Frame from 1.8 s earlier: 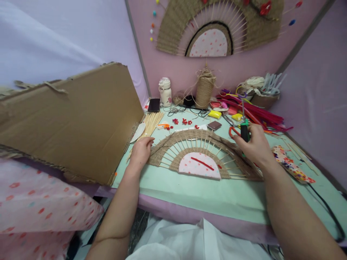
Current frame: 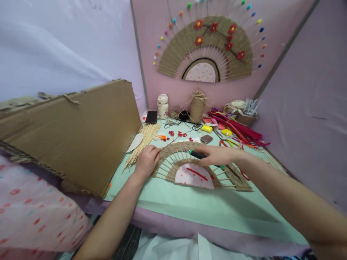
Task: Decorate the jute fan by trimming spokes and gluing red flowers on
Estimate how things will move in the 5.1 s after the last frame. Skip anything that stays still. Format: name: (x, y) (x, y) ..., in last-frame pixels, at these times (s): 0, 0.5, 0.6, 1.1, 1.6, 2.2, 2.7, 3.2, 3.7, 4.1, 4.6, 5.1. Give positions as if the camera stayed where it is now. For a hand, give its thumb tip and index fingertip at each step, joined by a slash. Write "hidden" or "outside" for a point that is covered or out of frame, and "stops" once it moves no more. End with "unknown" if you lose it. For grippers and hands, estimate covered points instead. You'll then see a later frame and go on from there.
green and black pliers: (195, 154) (181, 149) (180, 149) (179, 147) (181, 149) (205, 133) (228, 137) (223, 140) hidden hidden hidden (225, 141)
thin brown twig: (168, 144) (166, 147) (166, 147) (165, 147) (166, 148) (161, 153) (159, 152) (163, 152) stops
left hand: (159, 152)/(162, 151) (159, 152)/(162, 151) (159, 153)/(162, 151) (158, 152)/(161, 150) (161, 153)/(163, 151) (158, 155)/(161, 155) (155, 154)/(157, 153) (157, 156)/(161, 155) stops
right hand: (200, 164)/(196, 160) (184, 156)/(177, 154) (183, 156)/(176, 154) (183, 154)/(175, 153) (184, 155)/(180, 154) (206, 140)/(208, 139) (226, 142)/(232, 140) (225, 146)/(230, 143) (184, 119)/(184, 120) (173, 125)/(172, 125) (175, 119)/(175, 120) (189, 113)/(187, 115)

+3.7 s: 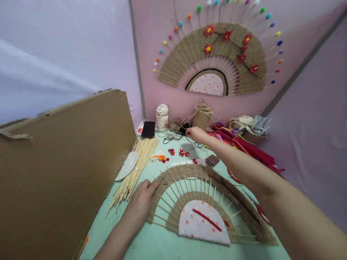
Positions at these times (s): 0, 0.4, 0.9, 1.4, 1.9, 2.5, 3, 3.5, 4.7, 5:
thin brown forked twig: hidden hidden hidden hidden hidden hidden hidden hidden (177, 161) (171, 172)
tiny dark twig piece: hidden hidden hidden hidden hidden (191, 135) (182, 140) (171, 145) stops
right hand: (188, 135)/(186, 137) (174, 140)/(173, 140) (176, 134)/(176, 135) (193, 129)/(191, 130) (197, 131)/(194, 133) (191, 136)/(192, 136) (186, 147)/(181, 141) (177, 133)/(175, 133) (186, 154)/(187, 154) (179, 170)/(181, 169)

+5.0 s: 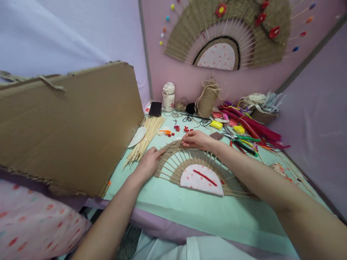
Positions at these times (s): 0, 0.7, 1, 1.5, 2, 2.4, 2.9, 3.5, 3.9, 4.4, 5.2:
right hand: (181, 140)/(183, 139) (184, 139)/(185, 140) (181, 142)/(181, 141) (180, 144)/(182, 146) (179, 144)/(182, 146) (178, 144)/(180, 146) (178, 147)/(181, 146) (182, 142)/(181, 143) (184, 142)/(182, 144) (184, 142)/(182, 144) (188, 139)/(184, 141)

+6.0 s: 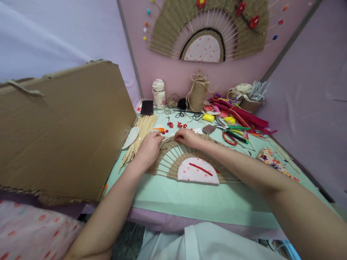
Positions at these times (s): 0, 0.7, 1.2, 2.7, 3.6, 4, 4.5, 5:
green and black pliers: (231, 131) (231, 131) (230, 130) (269, 145) (290, 146) (263, 122) (232, 130) (231, 133)
thin brown forked twig: (169, 138) (176, 134) (174, 131) (254, 121) (274, 129) (239, 113) (174, 138) (171, 138)
left hand: (161, 141)/(167, 141) (170, 138)/(172, 137) (173, 134)/(168, 132) (267, 123)/(251, 120) (286, 132)/(273, 129) (240, 122)/(234, 118) (165, 141)/(169, 141) (167, 142)/(171, 136)
right hand: (178, 139)/(175, 140) (187, 132)/(183, 128) (231, 136)/(233, 136) (258, 154)/(252, 155) (275, 150)/(272, 157) (251, 128)/(251, 130) (225, 130)/(243, 127) (178, 141)/(176, 143)

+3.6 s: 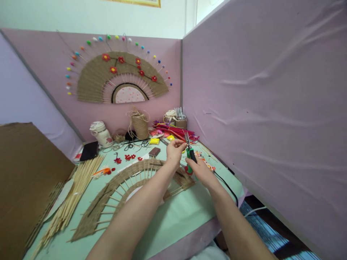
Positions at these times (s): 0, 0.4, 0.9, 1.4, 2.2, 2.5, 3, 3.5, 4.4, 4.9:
green and black pliers: (190, 152) (180, 139) (172, 149) stops
thin brown forked twig: (183, 143) (159, 138) (117, 178) (115, 178) (115, 185) (115, 184) (116, 184) (116, 184) (116, 180) (100, 179)
left hand: (189, 143)/(184, 142) (161, 145)/(158, 143) (107, 185)/(112, 183) (109, 185)/(114, 177) (106, 193)/(112, 189) (106, 193)/(112, 190) (106, 193)/(112, 190) (106, 193)/(111, 191) (107, 186)/(115, 182) (88, 187)/(97, 181)
right hand: (186, 158)/(189, 163) (176, 145)/(180, 145) (167, 150)/(180, 143) (123, 179)/(123, 181) (123, 180)/(123, 181) (124, 178)/(124, 180) (124, 178)/(124, 179) (124, 178)/(124, 179) (141, 169)/(142, 170) (147, 167)/(147, 168)

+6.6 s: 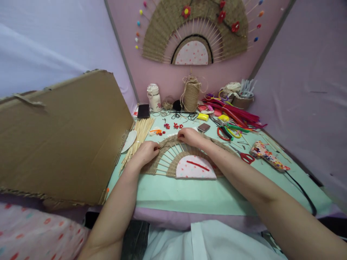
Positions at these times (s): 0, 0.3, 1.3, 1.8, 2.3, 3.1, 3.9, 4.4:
floral patterned glue gun: (267, 155) (267, 155) (267, 155) (266, 152) hidden hidden (220, 157) (188, 145)
thin brown forked twig: (168, 142) (168, 142) (164, 142) (164, 142) (162, 143) (160, 144) (161, 145) (158, 134)
right hand: (180, 138)/(179, 139) (180, 139)/(178, 139) (282, 161)/(286, 158) (265, 158)/(272, 155) unknown

